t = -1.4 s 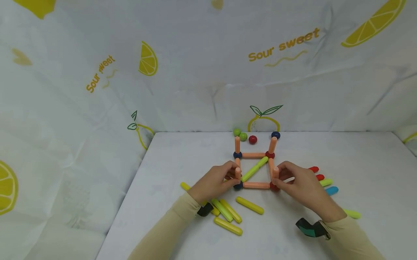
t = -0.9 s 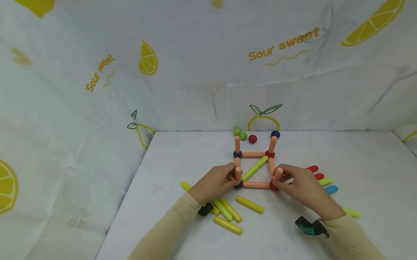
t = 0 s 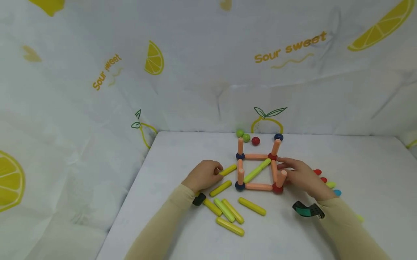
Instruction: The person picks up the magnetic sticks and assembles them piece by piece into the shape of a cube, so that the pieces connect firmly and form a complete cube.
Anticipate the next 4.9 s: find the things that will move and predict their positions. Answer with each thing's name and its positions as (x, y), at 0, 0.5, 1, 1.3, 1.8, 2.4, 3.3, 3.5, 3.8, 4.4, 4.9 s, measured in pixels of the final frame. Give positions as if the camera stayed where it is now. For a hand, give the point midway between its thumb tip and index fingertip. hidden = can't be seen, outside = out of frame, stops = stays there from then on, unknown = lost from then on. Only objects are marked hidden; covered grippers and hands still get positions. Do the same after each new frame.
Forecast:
long yellow magnetic stick: (227, 171) (211, 171) (209, 171) (209, 170) (210, 169) (208, 165) (232, 165) (238, 165) (240, 167) (251, 166) (255, 163)
dark blue magnetic ball: (279, 137) (279, 137) (279, 137) (277, 138) (279, 137) (286, 145) (265, 164) (263, 164) (263, 166) (274, 167) (278, 165)
left hand: (227, 174) (211, 174) (211, 172) (208, 171) (213, 172) (211, 169) (235, 167) (241, 168) (244, 169) (231, 141) (240, 136)
right hand: (286, 167) (273, 168) (278, 156) (282, 139) (282, 138) (288, 146) (266, 165) (264, 165) (263, 167) (265, 169) (267, 167)

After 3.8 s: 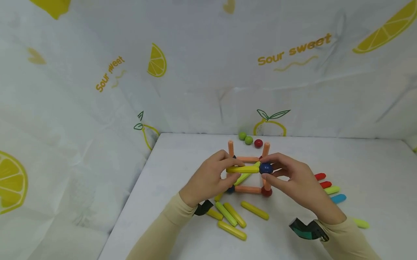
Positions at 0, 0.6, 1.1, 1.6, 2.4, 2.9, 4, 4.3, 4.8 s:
long yellow magnetic stick: (243, 170) (254, 169) (258, 167) (257, 167) (254, 168) (253, 169) (250, 170) stops
dark blue magnetic ball: (266, 169) (277, 171) (281, 169) (281, 169) (278, 169) (276, 170) (272, 171) stops
green magnetic ball: (242, 136) (242, 136) (242, 136) (243, 136) (216, 154) (229, 166) stops
left hand: (247, 172) (234, 143) (242, 139) (248, 138) (223, 154) (237, 168) (236, 170) stops

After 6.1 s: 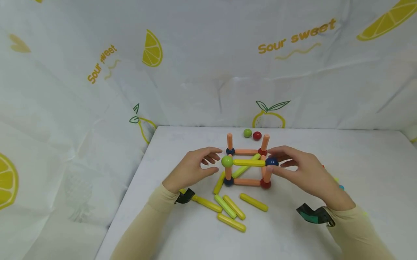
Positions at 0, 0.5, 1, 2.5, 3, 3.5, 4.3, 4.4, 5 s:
long yellow magnetic stick: hidden (191, 180) (193, 180) (244, 195) (249, 183) hidden hidden hidden hidden
short lime magnetic stick: (359, 213) (359, 213) (354, 214) (267, 196) (267, 187) (265, 183) (263, 176) (263, 175) (262, 172)
left hand: (224, 163) (193, 181) (200, 182) (250, 197) (252, 185) (263, 184) (262, 179) stops
right hand: (275, 162) (337, 181) (353, 213) (267, 197) (271, 190) (270, 186) (274, 165) stops

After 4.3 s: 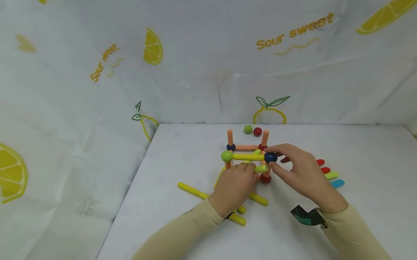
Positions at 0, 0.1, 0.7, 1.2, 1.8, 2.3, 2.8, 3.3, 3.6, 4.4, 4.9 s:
left hand: (261, 173) (260, 173) (260, 171) (257, 173) (244, 175) (256, 172) (241, 154) (236, 158) (235, 158) (222, 171) (231, 173)
right hand: (273, 159) (272, 159) (270, 160) (268, 162) (267, 163) (268, 164) (266, 164) (265, 164) (265, 164) (270, 145) (275, 150)

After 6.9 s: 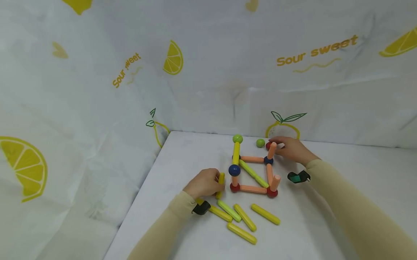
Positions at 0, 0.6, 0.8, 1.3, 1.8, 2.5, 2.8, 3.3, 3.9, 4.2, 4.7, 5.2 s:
long yellow magnetic stick: (220, 185) (215, 171) (214, 166) (253, 174) (260, 172) (257, 173) stops
red magnetic ball: (269, 146) (277, 151) (287, 152) (281, 170) (281, 173) (277, 174) stops
left hand: (227, 186) (221, 173) (221, 168) (260, 174) (268, 174) (260, 176) (247, 175) (241, 173) (210, 206) (212, 208) (225, 204) (235, 210)
right hand: (277, 147) (282, 153) (290, 154) (286, 170) (286, 174) (282, 175) (282, 175) (282, 174) (340, 190) (365, 201) (357, 199) (351, 202)

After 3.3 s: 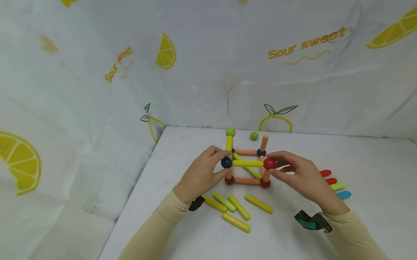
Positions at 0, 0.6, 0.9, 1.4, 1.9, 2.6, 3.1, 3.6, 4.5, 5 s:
long lime magnetic stick: (224, 201) (224, 201) (224, 201) (225, 202) (227, 200) (251, 193) (250, 190) (250, 186) (253, 178) (255, 175)
short lime magnetic stick: (337, 186) (337, 186) (337, 186) (339, 187) (336, 188) (294, 186) (279, 188) (270, 186) (262, 178) (263, 174)
left hand: (235, 165) (206, 198) (208, 200) (220, 196) (230, 201) (253, 196) (253, 193) (253, 188) (259, 183) (261, 179)
right hand: (274, 165) (329, 178) (353, 188) (346, 187) (340, 190) (295, 189) (282, 193) (274, 191) (269, 183) (274, 166)

